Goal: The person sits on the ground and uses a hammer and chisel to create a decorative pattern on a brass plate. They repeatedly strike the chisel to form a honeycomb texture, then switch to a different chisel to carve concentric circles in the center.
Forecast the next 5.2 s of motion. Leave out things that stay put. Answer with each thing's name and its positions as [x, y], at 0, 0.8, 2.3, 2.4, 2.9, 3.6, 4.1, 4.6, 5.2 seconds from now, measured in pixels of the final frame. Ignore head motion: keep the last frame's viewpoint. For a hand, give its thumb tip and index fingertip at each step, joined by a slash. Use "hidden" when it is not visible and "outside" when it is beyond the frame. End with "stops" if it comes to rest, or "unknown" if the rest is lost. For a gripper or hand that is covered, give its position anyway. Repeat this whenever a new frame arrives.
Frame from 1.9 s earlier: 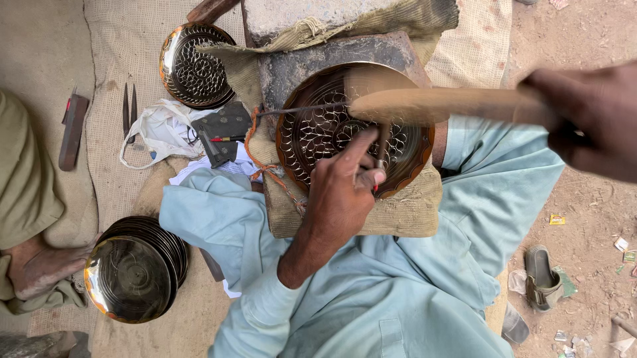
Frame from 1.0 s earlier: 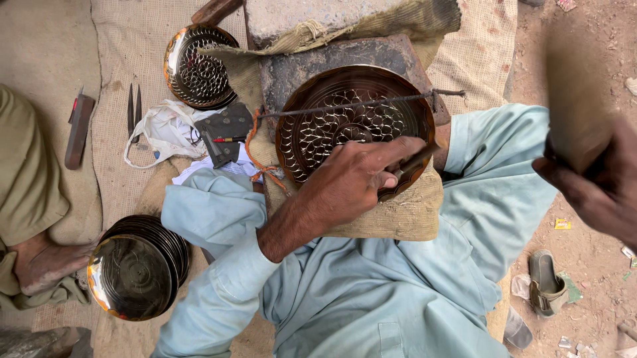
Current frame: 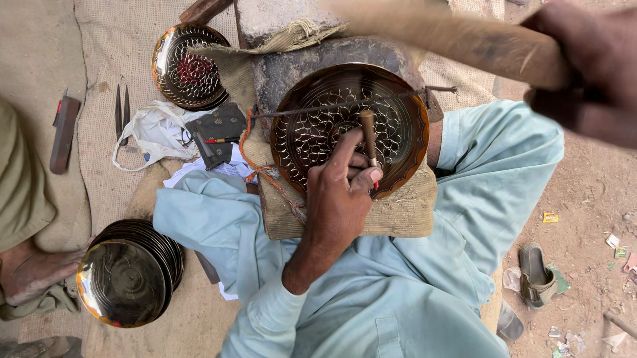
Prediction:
wooden mallet stick: [458, 40] [434, 59] [417, 76] [396, 36] [462, 135] [484, 185] [503, 133] [421, 104] [428, 64]
small chisel with red tip: [370, 145] [312, 149] [326, 158] [326, 155] [376, 153] [410, 173] [391, 156] [329, 157] [354, 145]
left hand: [379, 171]/[369, 129] [328, 172]/[308, 123] [348, 174]/[319, 145] [349, 172]/[321, 144] [362, 178]/[378, 131] [384, 190]/[420, 157] [377, 175]/[398, 134] [349, 173]/[321, 146] [357, 170]/[349, 126]
right hand: [544, 99]/[516, 57] [420, 140]/[438, 118] [493, 115]/[481, 71] [482, 109]/[466, 69] [514, 179]/[512, 143] [486, 228]/[508, 201] [499, 183]/[502, 148] [499, 116]/[471, 78] [515, 115]/[491, 77]

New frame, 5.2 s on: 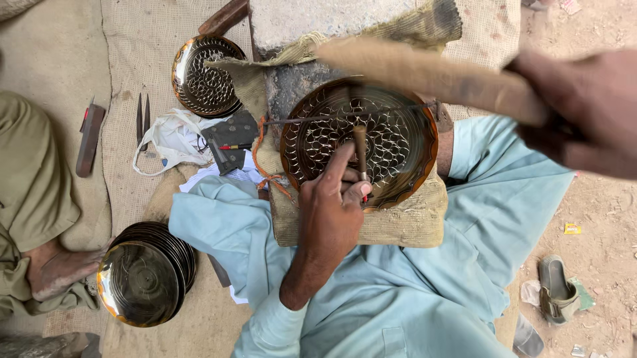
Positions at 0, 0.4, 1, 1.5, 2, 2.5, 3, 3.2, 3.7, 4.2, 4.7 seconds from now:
wooden mallet stick: [438, 78] [502, 169] [597, 134] [440, 122] [375, 117] [471, 100] [534, 195] [515, 191] [483, 159] [400, 104] [404, 102]
small chisel with red tip: [361, 159] [405, 170] [414, 180] [361, 171] [339, 174] [375, 160] [418, 182] [423, 182] [413, 179] [344, 171] [362, 166]
left hand: [365, 184]/[356, 141] [384, 189]/[408, 150] [391, 197]/[426, 165] [366, 190]/[353, 145] [360, 186]/[335, 166] [372, 185]/[368, 143] [389, 201]/[423, 168] [401, 200]/[437, 167] [393, 197]/[427, 159] [366, 184]/[343, 166] [371, 185]/[360, 151]
right hand: [529, 130]/[504, 90] [529, 224]/[545, 192] [520, 209]/[545, 181] [529, 139]/[499, 94] [486, 103]/[454, 73] [535, 160]/[519, 118] [516, 236]/[536, 207] [516, 236]/[538, 205] [517, 193]/[538, 167] [515, 102]/[474, 69] [528, 91]/[495, 67]

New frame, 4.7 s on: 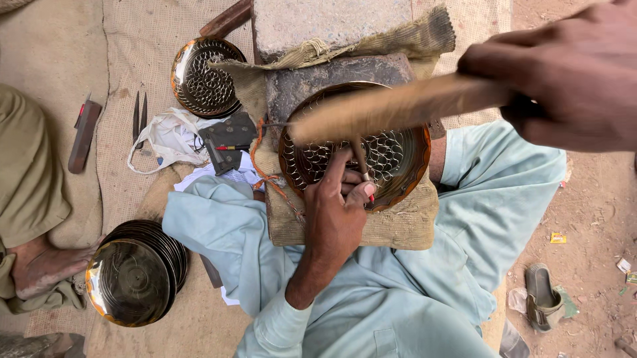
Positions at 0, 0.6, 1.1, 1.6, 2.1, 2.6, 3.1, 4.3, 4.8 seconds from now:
wooden mallet stick: [403, 107] [529, 173] [434, 85] [466, 154] [474, 178] [399, 104] [421, 126] [486, 128] [394, 73]
small chisel with red tip: [362, 167] [414, 176] [318, 155] [401, 173] [405, 177] [335, 166] [357, 172] [383, 160] [339, 169]
left hand: [370, 185]/[360, 152] [392, 198]/[417, 164] [330, 177]/[317, 137] [379, 193]/[410, 161] [378, 197]/[410, 164] [352, 181]/[330, 154] [358, 184]/[350, 139] [368, 186]/[381, 146] [358, 186]/[334, 158]
right hand: [520, 101]/[489, 78] [514, 217]/[527, 186] [427, 160]/[452, 147] [456, 209]/[474, 176] [495, 212]/[510, 186] [501, 136]/[486, 102] [516, 140]/[493, 112] [509, 187]/[513, 147] [475, 115]/[466, 80]

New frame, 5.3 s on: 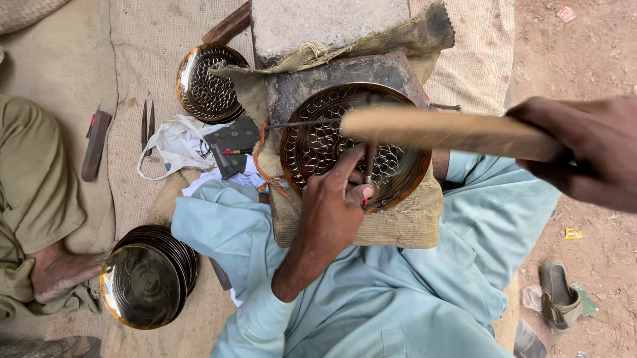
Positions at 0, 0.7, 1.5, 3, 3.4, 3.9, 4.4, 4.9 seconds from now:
wooden mallet stick: [453, 133] [505, 179] [402, 83] [531, 173] [488, 146] [421, 103] [416, 110] [533, 137]
small chisel with red tip: [369, 171] [404, 175] [344, 172] [417, 179] [402, 167] [353, 166] [363, 168] [402, 170]
left hand: [369, 186]/[365, 145] [384, 196]/[412, 160] [364, 186]/[341, 167] [398, 196]/[428, 164] [389, 189]/[407, 150] [370, 183]/[348, 158] [372, 183]/[356, 145] [391, 191]/[407, 148]
right hand: [528, 165]/[511, 126] [520, 224]/[540, 187] [511, 101]/[475, 59] [516, 217]/[542, 193] [527, 179]/[534, 144] [510, 110]/[481, 72] [526, 100]/[490, 81] [542, 193]/[546, 161]

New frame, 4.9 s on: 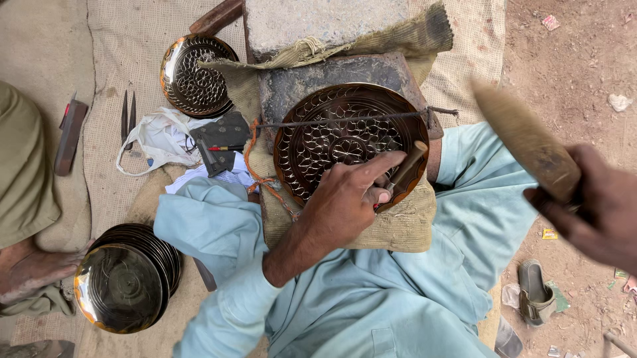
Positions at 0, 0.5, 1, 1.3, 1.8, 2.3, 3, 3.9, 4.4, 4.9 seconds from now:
wooden mallet stick: [527, 142] [521, 177] [552, 96] [447, 119] [391, 102] [485, 84] [439, 101] [465, 186] [428, 129] [417, 121]
small chisel with red tip: [401, 172] [429, 179] [407, 168] [367, 168] [354, 168] [377, 159] [304, 145] [400, 183] [335, 166] [352, 168]
left hand: [389, 193]/[408, 150] [404, 196]/[438, 164] [394, 184]/[414, 145] [373, 185]/[361, 148] [374, 183]/[344, 150] [381, 187]/[374, 141] [313, 165]/[299, 115] [368, 199]/[412, 167] [353, 182]/[331, 153] [359, 185]/[344, 142]
right hand: [533, 198]/[539, 167] [528, 211]/[556, 200] [525, 165]/[536, 128] [536, 126]/[504, 91] [498, 80]/[461, 54] [556, 137]/[535, 97] [415, 171]/[430, 155] [491, 213]/[508, 191] [502, 151]/[483, 115] [512, 133]/[482, 98]

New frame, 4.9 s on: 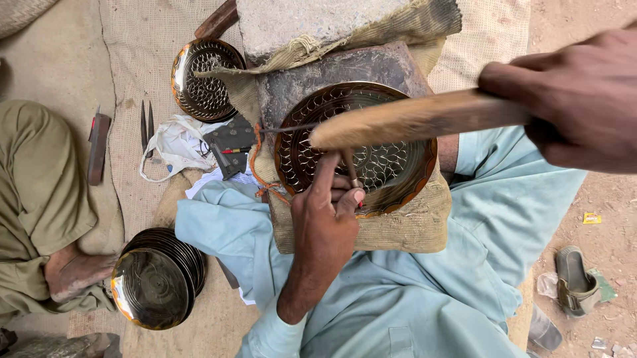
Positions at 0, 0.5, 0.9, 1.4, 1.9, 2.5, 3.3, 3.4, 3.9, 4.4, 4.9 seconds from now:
wooden mallet stick: [418, 118] [531, 164] [504, 173] [452, 104] [401, 101] [389, 113] [497, 155] [495, 176] [545, 92] [390, 65] [413, 87]
small chisel with red tip: [351, 173] [396, 170] [403, 172] [356, 179] [336, 174] [344, 173] [401, 177] [402, 178] [403, 182] [342, 177] [362, 165]
left hand: [361, 191]/[342, 148] [378, 189]/[406, 146] [384, 193]/[411, 152] [357, 203]/[352, 164] [359, 187]/[323, 157] [358, 191]/[326, 149] [383, 202]/[403, 158] [387, 202]/[408, 158] [387, 205]/[408, 162] [364, 191]/[336, 167] [373, 189]/[360, 146]
right hand: [525, 123]/[488, 87] [515, 226]/[528, 196] [512, 220]/[533, 193] [509, 171]/[505, 126] [506, 114]/[479, 55] [503, 101]/[478, 69] [530, 213]/[539, 171] [528, 222]/[541, 182] [534, 177]/[549, 139] [524, 77]/[497, 35] [515, 129]/[502, 92]

